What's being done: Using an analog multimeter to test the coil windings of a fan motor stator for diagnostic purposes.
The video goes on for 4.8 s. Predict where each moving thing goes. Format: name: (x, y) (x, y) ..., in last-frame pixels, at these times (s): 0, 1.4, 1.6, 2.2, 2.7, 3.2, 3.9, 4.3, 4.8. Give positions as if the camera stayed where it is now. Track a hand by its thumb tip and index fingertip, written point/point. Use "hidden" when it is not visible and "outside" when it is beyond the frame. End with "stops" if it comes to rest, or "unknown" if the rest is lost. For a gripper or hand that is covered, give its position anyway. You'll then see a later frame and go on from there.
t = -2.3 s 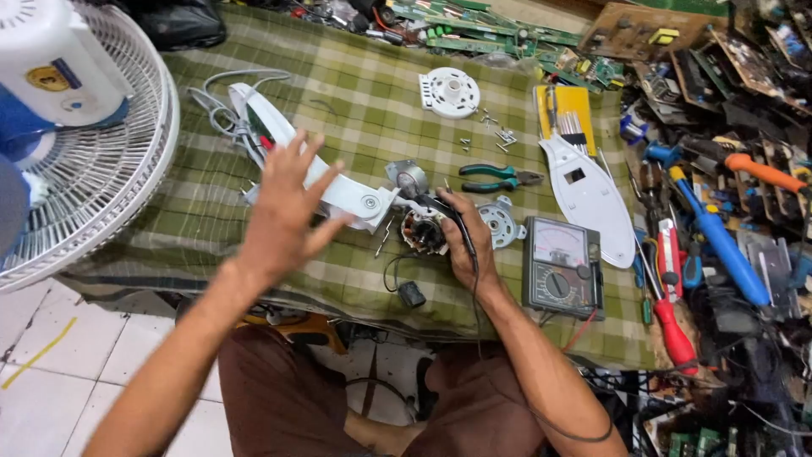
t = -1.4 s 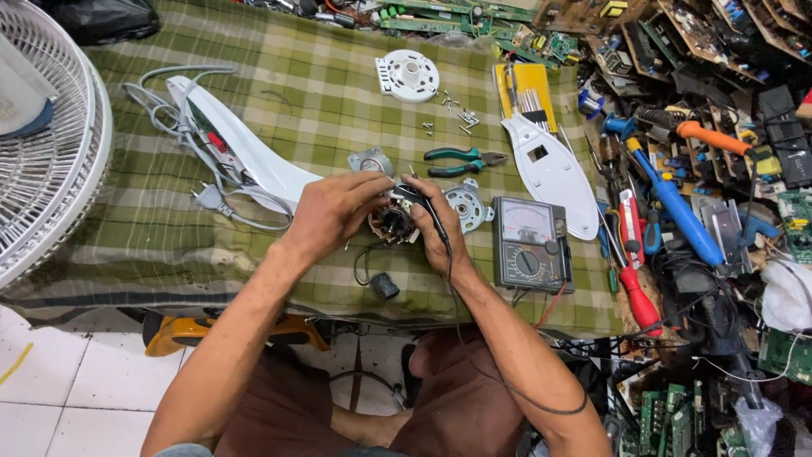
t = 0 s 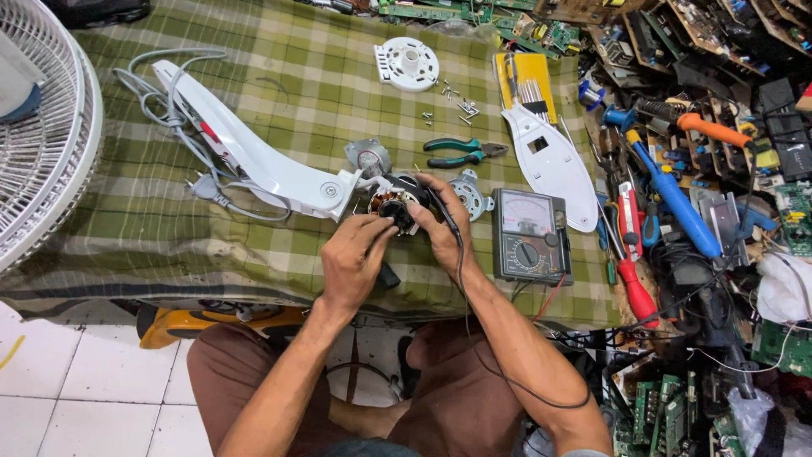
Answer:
white fan neck with blue panel and power cord: (254, 155) (254, 155) (252, 158) (239, 162) (249, 156) stops
black multimeter test probe: (444, 212) (446, 214) (452, 211) (450, 215) (450, 211) (456, 218) (482, 232) stops
left hand: (394, 229)/(393, 222) (342, 259)/(349, 251) (330, 247)/(343, 231) (349, 230)/(356, 211) (366, 210)/(385, 202) (368, 213)/(385, 203) (366, 218)/(379, 204) (368, 215)/(385, 200) (367, 215)/(386, 200)
right hand: (410, 204)/(420, 175) (408, 203)/(420, 181) (412, 195)/(419, 178) (413, 190)/(418, 178) (414, 193)/(421, 178) (432, 199)/(432, 181) (452, 209)/(444, 201) (448, 211)/(442, 208) (447, 211)/(442, 209)

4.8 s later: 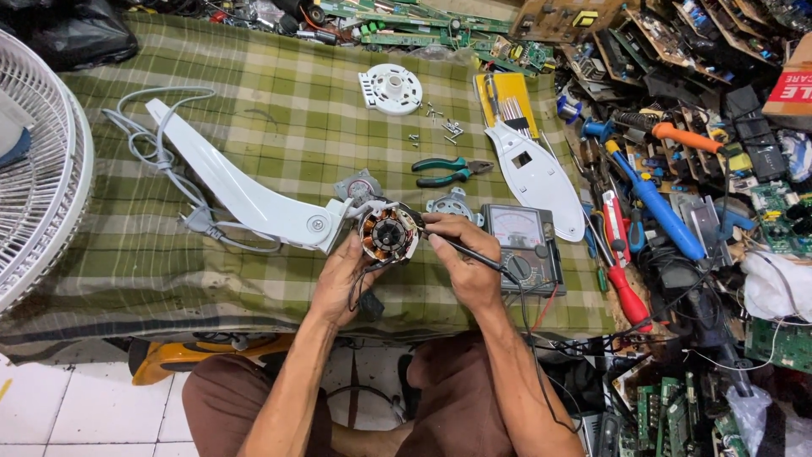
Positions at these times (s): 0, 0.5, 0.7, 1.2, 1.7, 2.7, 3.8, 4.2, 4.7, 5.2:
fan motor stator with copper coils: (388, 234) (387, 234) (387, 234) (388, 234) (388, 235) (387, 234) (385, 234) (385, 234) (387, 247) (385, 252)
black multimeter test probe: (469, 251) (470, 253) (469, 253) (466, 256) (451, 249) (452, 245) (454, 245) (455, 245) (484, 249) (469, 276)
right hand: (433, 234)/(428, 232) (436, 232)/(430, 234) (434, 233)/(429, 234) (441, 225)/(431, 215) (421, 223)/(415, 218) (419, 219)/(417, 213) (417, 222)/(415, 211) (419, 227)/(418, 211) (451, 233)/(439, 224) (432, 259)/(432, 259)

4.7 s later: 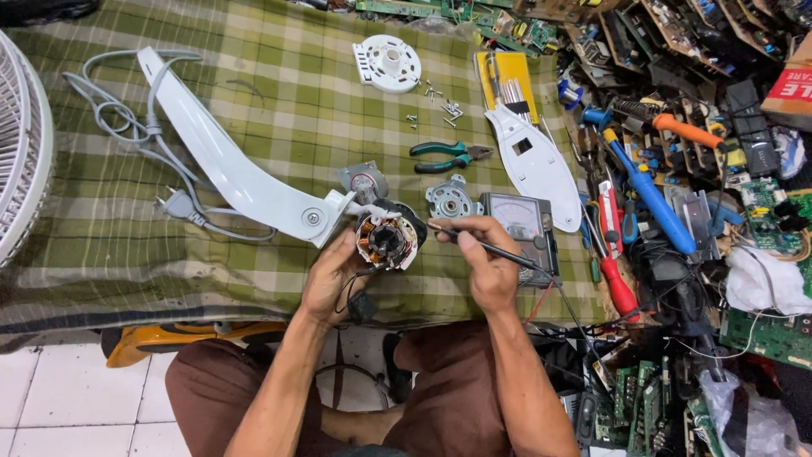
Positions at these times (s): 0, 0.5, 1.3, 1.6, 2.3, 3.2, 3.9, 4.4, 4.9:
white fan neck with blue panel and power cord: (231, 165) (229, 165) (230, 167) (231, 168) (230, 166) (238, 161) (244, 158) (244, 151) (245, 150)
black multimeter test probe: (495, 249) (480, 276) (485, 264) (477, 265) (464, 262) (453, 285) (460, 297) (468, 277) (467, 279)
left hand: (351, 237)/(367, 216) (352, 236)/(364, 213) (350, 235)/(363, 212) (353, 236)/(366, 212) (351, 236)/(364, 214) (353, 236)/(364, 214) (375, 249)/(376, 219) (377, 256)/(381, 220) (374, 259)/(380, 219)
right hand: (461, 231)/(448, 220) (441, 258)/(440, 257) (442, 252)/(438, 250) (438, 250)/(436, 244) (429, 245)/(425, 226) (408, 273)/(395, 245) (415, 281)/(402, 258) (445, 267)/(426, 235) (445, 271)/(425, 240)

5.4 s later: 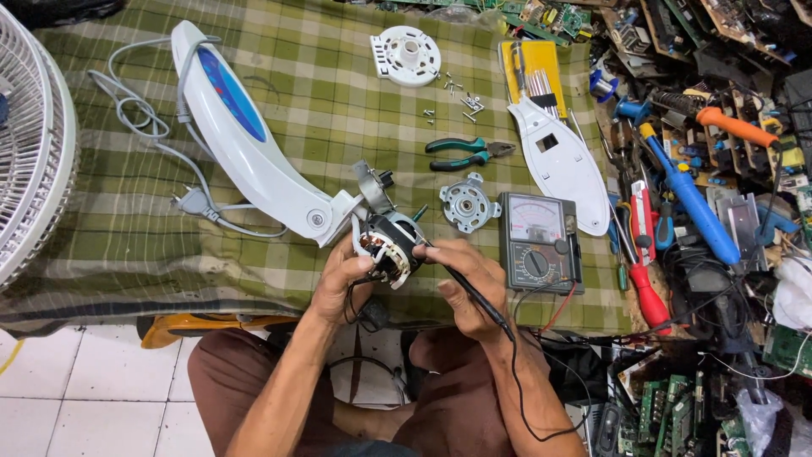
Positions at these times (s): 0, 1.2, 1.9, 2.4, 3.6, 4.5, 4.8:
fan motor stator with copper coils: (391, 248) (397, 243) (401, 243) (416, 234) stops
white fan neck with blue panel and power cord: (246, 151) (251, 154) (232, 171) (213, 156) (216, 194) (221, 181) (222, 178)
black multimeter test probe: (475, 292) (470, 274) (455, 279) (517, 280) (465, 277) stops
small white plastic terminal cover: hidden (416, 261) (425, 255) (442, 245) stops
left hand: (378, 262)/(389, 223) (379, 261)/(382, 212) (387, 269)/(394, 219) (391, 250)/(388, 209) (398, 252)/(388, 217) (399, 253)/(391, 219) (394, 252)/(381, 208)
right hand: (447, 278)/(431, 248) (424, 280)/(437, 230) (422, 274)/(430, 249) (494, 248)/(481, 238) (432, 257)/(444, 241) stops

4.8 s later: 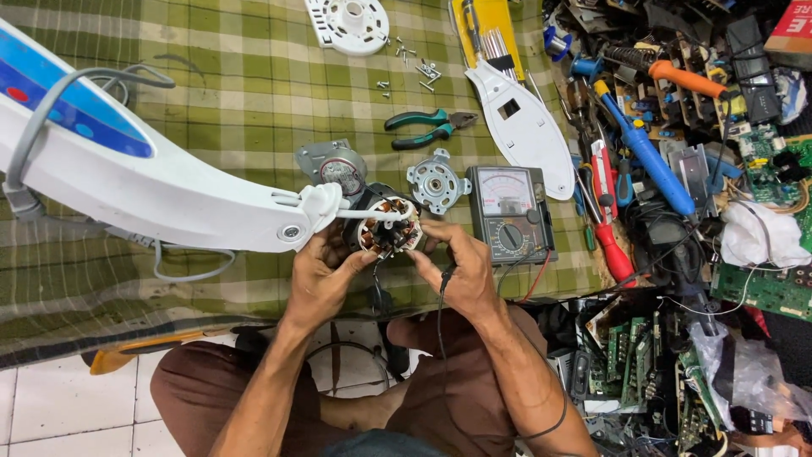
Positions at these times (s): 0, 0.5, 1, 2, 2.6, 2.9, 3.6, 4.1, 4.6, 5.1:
fan motor stator with copper coils: (387, 225) (387, 223) (386, 224) (383, 223) (383, 223) (382, 225) (374, 225) (358, 217) stops
white fan neck with blue panel and power cord: (146, 190) (145, 184) (143, 183) (140, 177) (137, 178) (139, 177) (122, 145) (127, 152) (146, 145) (146, 151)
black multimeter test probe: (447, 272) (447, 272) (448, 275) (441, 277) (445, 278) (440, 282) (438, 284) (457, 279) (476, 268) (460, 270)
left hand: (368, 249)/(347, 202) (371, 251)/(346, 200) (367, 248)/(342, 195) (365, 251)/(335, 195) (365, 251)/(337, 195) (361, 247)/(335, 192) (355, 248)/(339, 196) (336, 238)/(326, 193) stops
right hand: (412, 249)/(425, 229) (412, 248)/(423, 226) (413, 247)/(421, 221) (411, 248)/(419, 228) (412, 248)/(419, 222) (412, 251)/(419, 231) (405, 253)/(414, 232) (417, 250)/(430, 227) (427, 244)/(431, 213) (415, 247)/(423, 216)

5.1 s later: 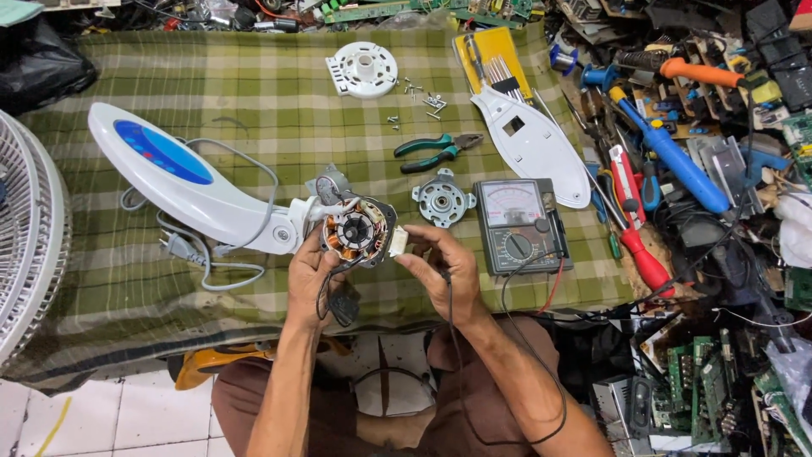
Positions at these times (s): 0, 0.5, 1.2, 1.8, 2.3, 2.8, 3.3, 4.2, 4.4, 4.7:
fan motor stator with copper coils: (358, 231) (356, 231) (348, 236) (328, 252) (330, 251) (323, 244) (315, 233) stops
white fan neck with blue panel and power cord: (188, 185) (191, 186) (205, 185) (197, 191) (197, 190) (192, 184) (187, 173) (174, 178) (180, 173) (180, 172)
black multimeter test probe: (444, 272) (430, 282) (440, 283) (420, 309) (419, 309) (427, 283) (408, 265) (416, 243) (393, 260) (384, 269)
small white plastic terminal cover: (397, 241) (390, 245) (405, 242) (378, 274) (376, 272) (393, 250) (393, 249) (366, 271) (366, 271) hidden
left hand: (334, 248)/(331, 215) (332, 250)/(332, 215) (316, 248)/(330, 237) (292, 260)/(310, 253) (292, 258)/(313, 250) (283, 248)/(305, 238) (273, 237)/(298, 227) stops
right hand: (400, 252)/(407, 224) (389, 256)/(396, 228) (407, 255)/(417, 231) (378, 282)/(382, 251) (377, 279)/(380, 249) (399, 259)/(400, 235) (395, 259)/(388, 239) (374, 241)/(374, 224) (353, 256)/(351, 243) (348, 263)/(345, 258)

